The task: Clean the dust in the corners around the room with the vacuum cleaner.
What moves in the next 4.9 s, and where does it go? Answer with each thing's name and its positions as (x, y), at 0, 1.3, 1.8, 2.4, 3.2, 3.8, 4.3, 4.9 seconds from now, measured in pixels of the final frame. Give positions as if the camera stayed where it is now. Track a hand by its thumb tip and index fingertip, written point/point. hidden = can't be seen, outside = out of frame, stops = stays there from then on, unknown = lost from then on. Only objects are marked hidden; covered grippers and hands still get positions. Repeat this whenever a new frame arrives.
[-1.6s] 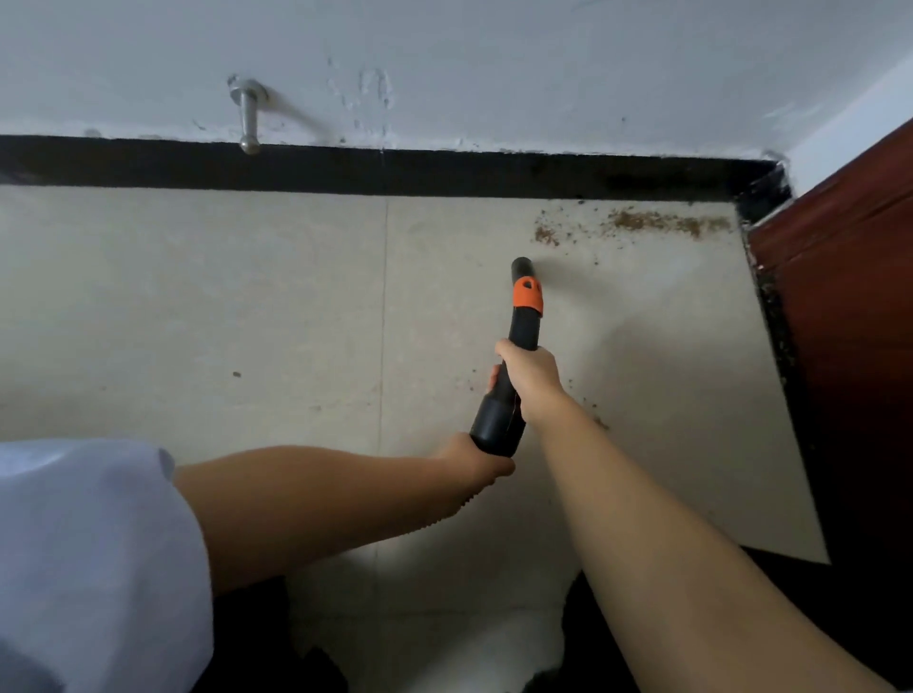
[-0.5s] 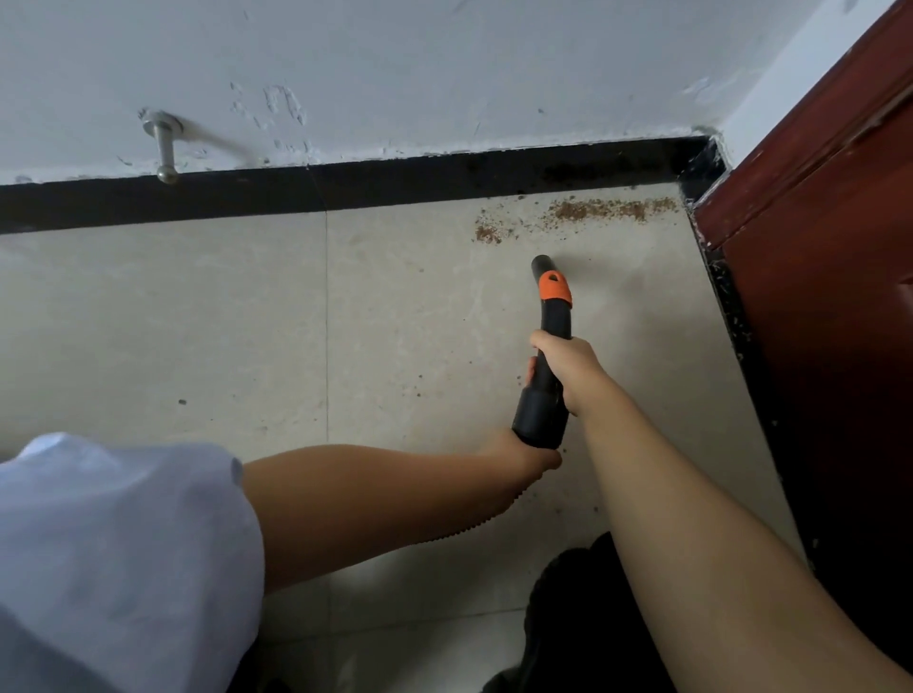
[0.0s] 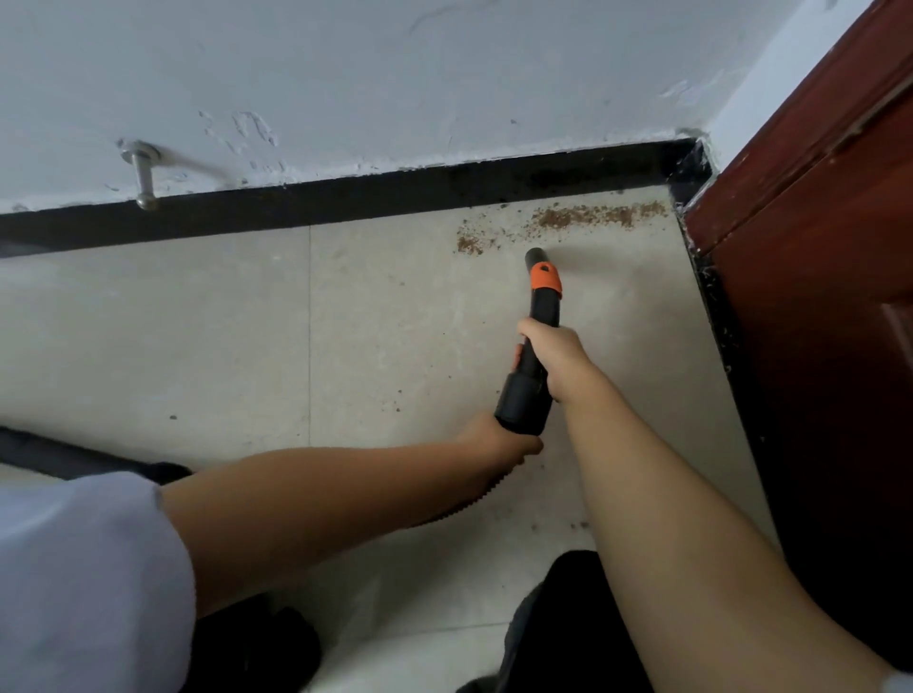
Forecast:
black vacuum hose with orange-collared handle: (525, 397) (480, 395) (523, 369) (475, 383) (487, 355) (477, 352) (471, 341) (489, 377)
left hand: (542, 449)/(532, 439) (498, 440)/(489, 430) (536, 416)/(528, 406) (498, 427)/(488, 420) (501, 396)/(493, 387) (491, 394)/(480, 384) (490, 381)/(477, 374) (505, 422)/(494, 412)
right hand: (515, 336)/(524, 338) (465, 335)/(470, 336) (513, 311)/(520, 311) (452, 325)/(458, 323) (476, 298)/(483, 298) (471, 293)/(478, 295) (461, 284)/(466, 284) (477, 320)/(481, 321)

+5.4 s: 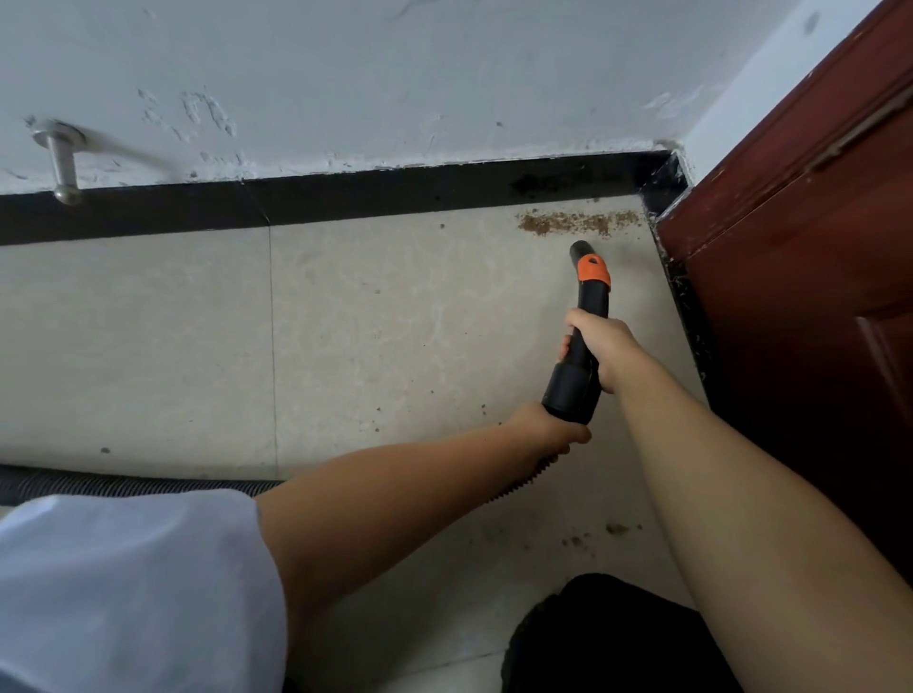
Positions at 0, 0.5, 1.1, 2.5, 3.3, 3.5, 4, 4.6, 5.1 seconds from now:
black vacuum hose with orange-collared handle: (573, 387) (573, 400) (644, 386) (577, 397) (651, 358) (629, 366) (579, 381) (652, 360) (645, 349)
left hand: (588, 437)/(568, 421) (594, 450)/(575, 432) (662, 434)/(642, 421) (602, 434)/(592, 429) (665, 396)/(649, 387) (646, 405)/(632, 393) (601, 417)/(592, 411) (664, 399)/(652, 389) (660, 388)/(650, 380)
right hand: (561, 328)/(569, 328) (553, 338)/(556, 338) (621, 322)/(630, 327) (552, 334)/(559, 332) (641, 299)/(651, 304) (615, 305)/(623, 307) (556, 320)/(563, 318) (639, 300)/(649, 303) (626, 291)/(636, 293)

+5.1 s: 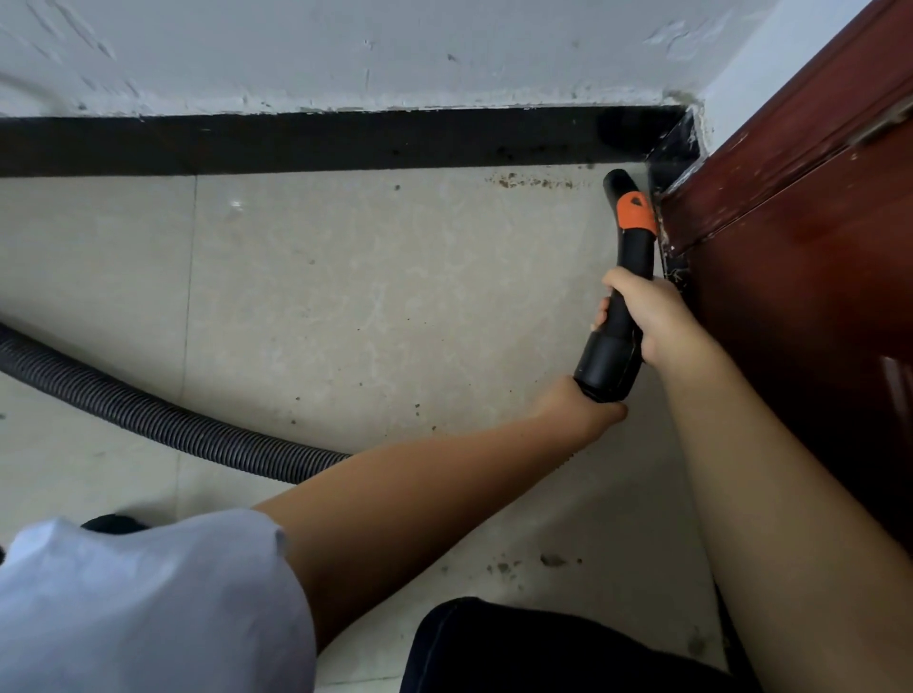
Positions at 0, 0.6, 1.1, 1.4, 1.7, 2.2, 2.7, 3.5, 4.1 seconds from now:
black vacuum hose with orange-collared handle: (609, 361) (505, 380) (600, 354) (623, 333) (603, 335) (530, 351) (454, 360) (608, 346) (548, 410)
left hand: (620, 412)/(609, 400) (531, 423)/(517, 417) (611, 403)/(593, 388) (630, 381)/(611, 367) (612, 379)/(594, 366) (548, 393)/(533, 377) (482, 404)/(469, 398) (628, 399)/(606, 390) (579, 464)/(566, 453)
right hand: (599, 286)/(609, 290) (481, 305)/(489, 304) (595, 278)/(604, 284) (619, 260)/(627, 264) (596, 263)/(607, 266) (515, 275)/(523, 272) (429, 284)/(435, 283) (608, 268)/(616, 271) (521, 328)/(527, 328)

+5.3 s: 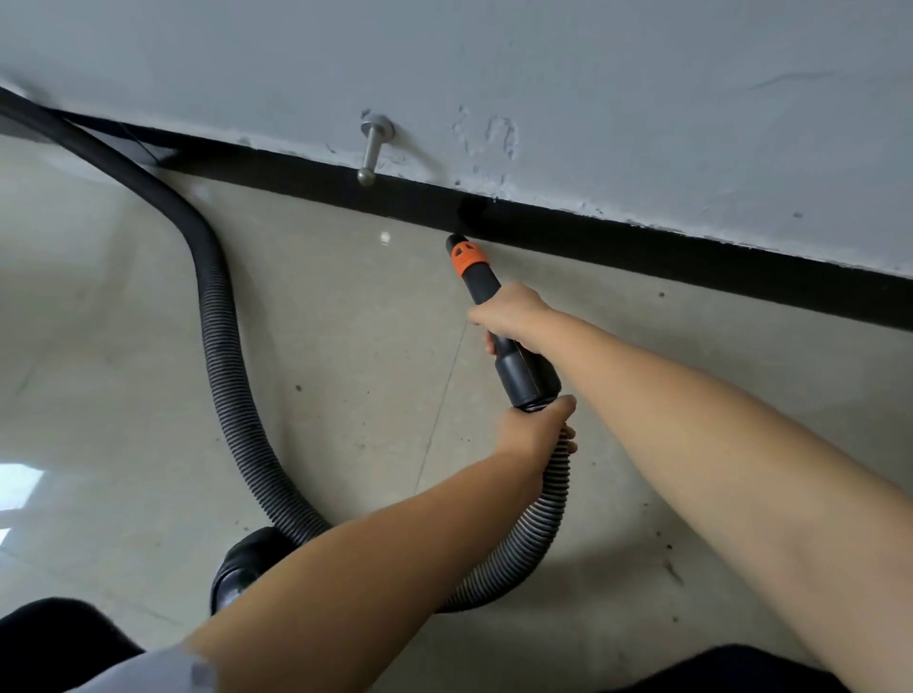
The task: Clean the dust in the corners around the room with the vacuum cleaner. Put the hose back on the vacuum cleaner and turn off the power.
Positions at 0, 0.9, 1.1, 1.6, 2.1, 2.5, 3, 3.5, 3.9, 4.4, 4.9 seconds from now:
black vacuum hose with orange-collared handle: (526, 374) outside hidden hidden hidden hidden hidden hidden hidden hidden hidden
left hand: (574, 404)/(564, 412) outside unknown
right hand: (478, 320)/(485, 318) (749, 234)/(746, 227) unknown

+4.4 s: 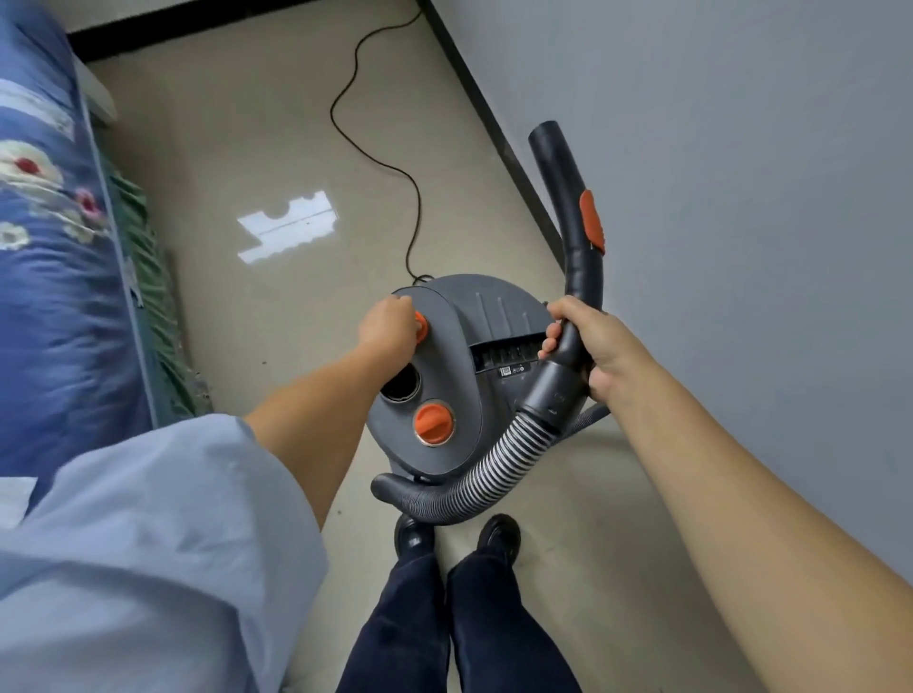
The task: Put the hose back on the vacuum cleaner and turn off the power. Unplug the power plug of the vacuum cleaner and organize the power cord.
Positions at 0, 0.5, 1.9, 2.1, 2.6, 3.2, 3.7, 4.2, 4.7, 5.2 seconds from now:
black vacuum hose with orange-collared handle: (553, 394) (534, 366) (667, 322) (622, 332) (593, 384) (586, 396) (608, 382) stops
left hand: (405, 316)/(402, 323) (433, 408)/(455, 466) (588, 209)/(603, 192) (569, 241)/(584, 223) (581, 325)/(569, 310) (580, 348)/(565, 331) (560, 238)/(554, 228) outside outside outside
right hand: (539, 314)/(553, 316) (551, 263)/(566, 281) (640, 313)/(640, 317) (610, 326)/(607, 342) (587, 375)/(574, 399) (579, 380)/(571, 404) (635, 304)/(638, 304) (341, 54)/(379, 45) outside outside

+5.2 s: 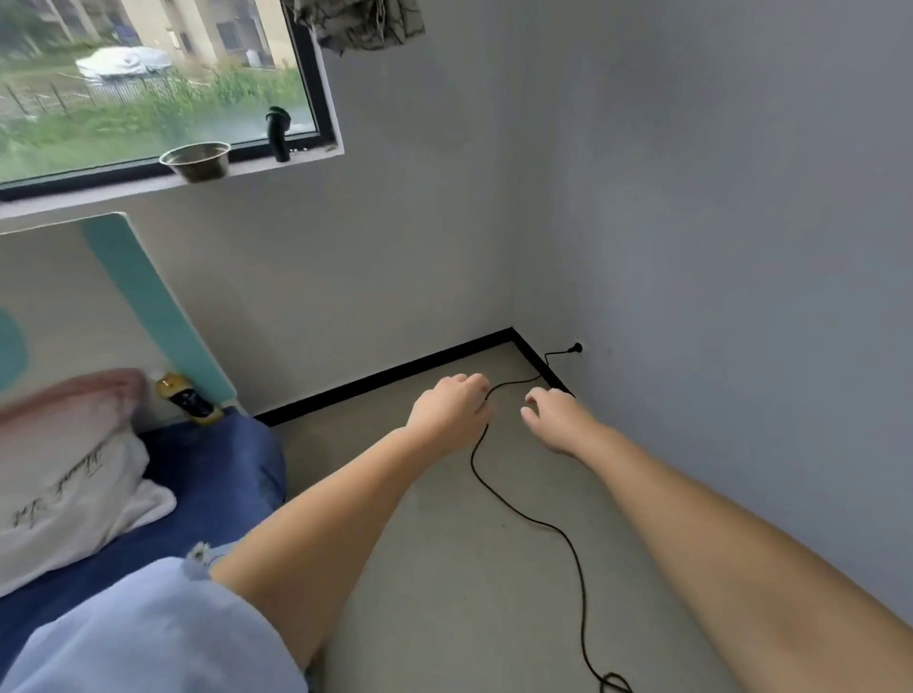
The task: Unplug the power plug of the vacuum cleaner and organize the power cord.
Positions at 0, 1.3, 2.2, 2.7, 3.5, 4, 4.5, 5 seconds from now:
black power cord with plug: (521, 514) (521, 514) (549, 393) (551, 390) (637, 334) (720, 410) (575, 544) (664, 560)
left hand: (486, 397)/(483, 387) (540, 276)/(546, 280) (561, 347)/(579, 326) (557, 349)/(570, 333) (599, 242)/(588, 242) (591, 239)/(575, 236) (494, 268)/(498, 279) (512, 295)/(509, 284)
right hand: (524, 406)/(529, 405) (563, 295)/(571, 302) (577, 349)/(567, 350) (578, 345)/(567, 345) (607, 247)/(595, 250) (655, 249)/(630, 238) (531, 276)/(516, 270) (464, 246)/(433, 252)

